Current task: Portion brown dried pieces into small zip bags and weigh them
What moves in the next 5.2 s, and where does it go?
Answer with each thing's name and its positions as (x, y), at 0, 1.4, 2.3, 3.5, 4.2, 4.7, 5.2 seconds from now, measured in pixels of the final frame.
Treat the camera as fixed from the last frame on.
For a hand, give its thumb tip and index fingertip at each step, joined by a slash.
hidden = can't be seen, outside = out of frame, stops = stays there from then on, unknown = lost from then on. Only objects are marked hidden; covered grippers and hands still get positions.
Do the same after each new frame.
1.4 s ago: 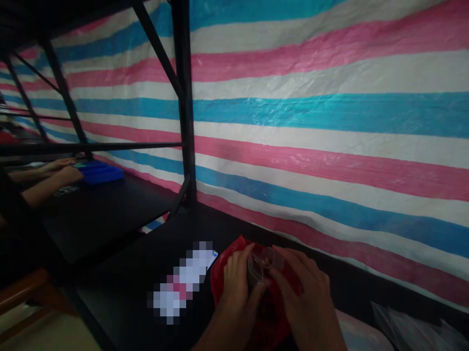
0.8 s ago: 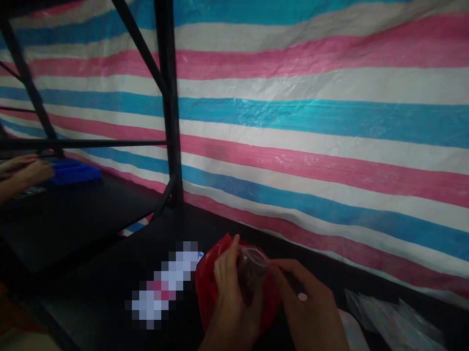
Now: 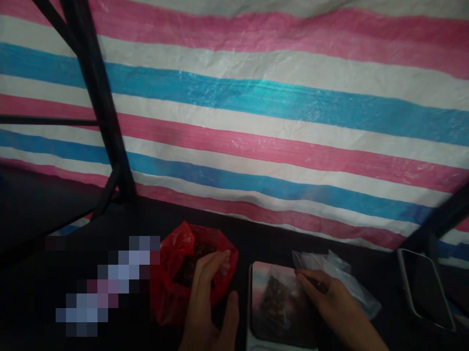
small clear zip bag: (276, 300) (275, 301) (244, 276) (229, 269) (236, 265) (240, 264) (243, 267)
left hand: (225, 283)/(225, 255) (236, 277)/(245, 264) (247, 275)/(244, 253) (233, 263)/(230, 248) (240, 262)/(234, 245) (242, 259)/(237, 241) (246, 261)/(240, 242)
right hand: (296, 272)/(291, 278) (289, 270)/(290, 288) outside/(306, 292) outside/(307, 289) outside/(313, 295) outside/(310, 291) outside/(309, 292)

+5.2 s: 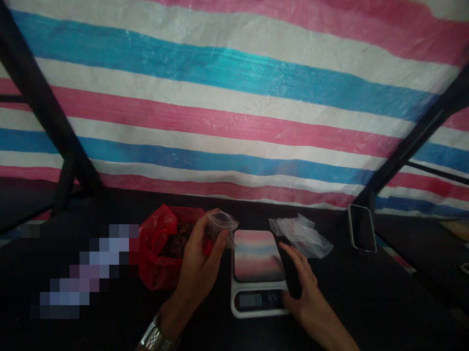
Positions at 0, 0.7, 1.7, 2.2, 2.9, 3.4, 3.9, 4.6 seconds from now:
small clear zip bag: (221, 231) (251, 244) (251, 244) (251, 244) (243, 241) (228, 235) (223, 241) (224, 242)
left hand: (223, 227)/(218, 214) (254, 241)/(249, 226) (230, 231)/(236, 220) (214, 234)/(218, 222) (226, 234)/(227, 223) (219, 228)/(225, 229) (222, 227)/(222, 231) (223, 234)/(229, 242)
right hand: (289, 292)/(280, 246) (295, 260)/(301, 237) (297, 256)/(301, 238) (282, 239)/(280, 239) (258, 228)/(254, 231) (241, 227)/(240, 232) (233, 230)/(231, 234) (228, 238)/(228, 245)

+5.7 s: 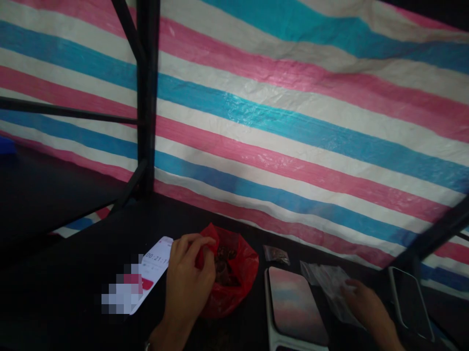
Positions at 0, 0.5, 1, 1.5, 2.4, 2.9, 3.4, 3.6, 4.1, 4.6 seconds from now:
small clear zip bag: (339, 295) (288, 265) (232, 254) (207, 259) (194, 246) (227, 258) (223, 258) (221, 257) (209, 252) (204, 259)
small clear plastic scoop cup: hidden hidden hidden (225, 261) (224, 259) (242, 247) (233, 248) (233, 244) (225, 267) (225, 268)
left hand: (205, 247)/(214, 244) (259, 294)/(254, 242) (235, 243)/(231, 237) (214, 244)/(211, 251) (197, 231)/(198, 235) (228, 257)/(229, 240) (227, 264)/(227, 241) (225, 261)/(224, 240) (216, 248)/(216, 250) (212, 253)/(213, 264)
right hand: (343, 282)/(339, 282) (293, 259)/(291, 249) (259, 237)/(256, 239) (237, 269)/(223, 253) (220, 261)/(217, 249) (244, 255)/(234, 236) (244, 260)/(219, 243) (246, 248)/(227, 228) (237, 273)/(217, 266) (239, 277)/(220, 275)

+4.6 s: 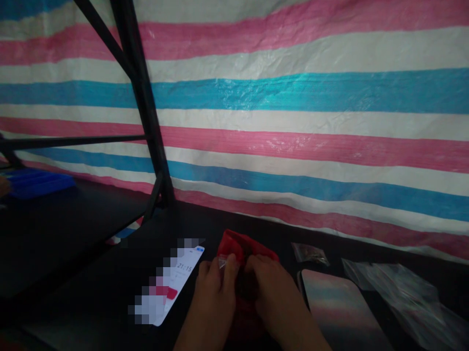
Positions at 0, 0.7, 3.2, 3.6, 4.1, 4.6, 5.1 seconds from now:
small clear zip bag: (223, 264) (211, 256) (214, 264) (231, 267) (235, 270) (215, 273) (236, 266)
small clear plastic scoop cup: (247, 273) (246, 275) (246, 268) (254, 252) (242, 258) (255, 275) (253, 274)
left hand: (229, 258)/(235, 268) (203, 242)/(213, 253) (234, 259)/(228, 252) (239, 257)/(241, 250) (250, 259)/(247, 248) (229, 253)/(222, 253) (252, 273)/(232, 247)
right hand: (264, 283)/(244, 280) (251, 284)/(238, 269) (253, 280)/(240, 259) (259, 260)/(246, 242) (258, 263)/(229, 248) (263, 277)/(244, 272) (248, 282)/(240, 280)

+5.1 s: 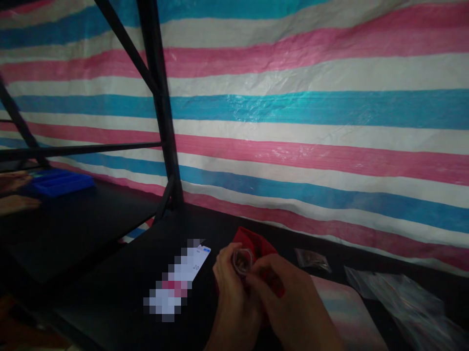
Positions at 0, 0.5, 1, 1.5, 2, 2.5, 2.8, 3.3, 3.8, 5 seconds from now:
small clear zip bag: (242, 265) (224, 264) (221, 269) (217, 266) (217, 264) (213, 266) (212, 269) (209, 283) (212, 260) (218, 261)
red plastic bag of brown dried pieces: (258, 278) (258, 278) (248, 277) (249, 277) (249, 281) (248, 285) (247, 283) (246, 283) (250, 285) (250, 285)
small clear plastic scoop cup: (257, 274) (255, 273) (253, 273) (251, 273) (254, 270) (256, 268) (257, 266) (251, 272) (264, 256) (251, 282)
left hand: (256, 272)/(238, 247) (234, 257)/(224, 241) (228, 274)/(224, 251) (233, 267)/(225, 249) (234, 268)/(229, 251) (227, 267)/(224, 254) (226, 268)/(222, 251) (220, 274)/(219, 265) (226, 252)/(215, 235) (233, 250)/(218, 237)
right hand: (253, 280)/(246, 277) (265, 273)/(254, 265) (262, 280)/(250, 271) (258, 278)/(248, 269) (254, 278)/(245, 270) (257, 281)/(248, 273) (263, 274)/(256, 264) (253, 272)/(243, 262) (268, 255)/(261, 247) (258, 283)/(249, 272)

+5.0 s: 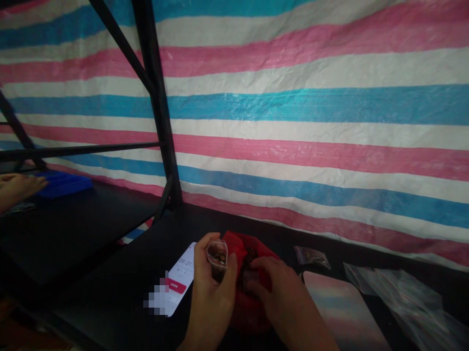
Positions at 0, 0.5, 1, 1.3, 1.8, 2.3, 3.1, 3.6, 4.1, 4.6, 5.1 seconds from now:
small clear zip bag: (218, 259) (248, 262) (271, 266) (268, 266) (263, 269) (266, 272) (278, 281) (352, 315) (376, 330) (376, 330) hidden
red plastic bag of brown dried pieces: (248, 281) (248, 281) (248, 281) (248, 281) (248, 281) (248, 281) (248, 281) (255, 281) (252, 275) (253, 265) (254, 270)
small clear plastic scoop cup: (251, 280) hidden hidden hidden hidden hidden hidden hidden hidden hidden (257, 269)
left hand: (232, 248)/(217, 236) (254, 266)/(238, 240) (261, 252)/(259, 241) (261, 250)/(257, 244) (259, 249)/(260, 252) (266, 251)/(264, 255) (271, 259)/(273, 269) (247, 255)/(249, 247) (223, 250)/(221, 239) (217, 252)/(219, 244) (226, 253)/(218, 238)
right hand: (258, 280)/(249, 270) (260, 271)/(251, 269) (276, 256)/(273, 263) (273, 250)/(268, 254) (268, 249)/(263, 253) (267, 255)/(263, 260) (274, 261)/(269, 268) (351, 275)/(343, 275) (292, 269)/(278, 265) (308, 259)/(295, 253) (329, 266)/(313, 261)

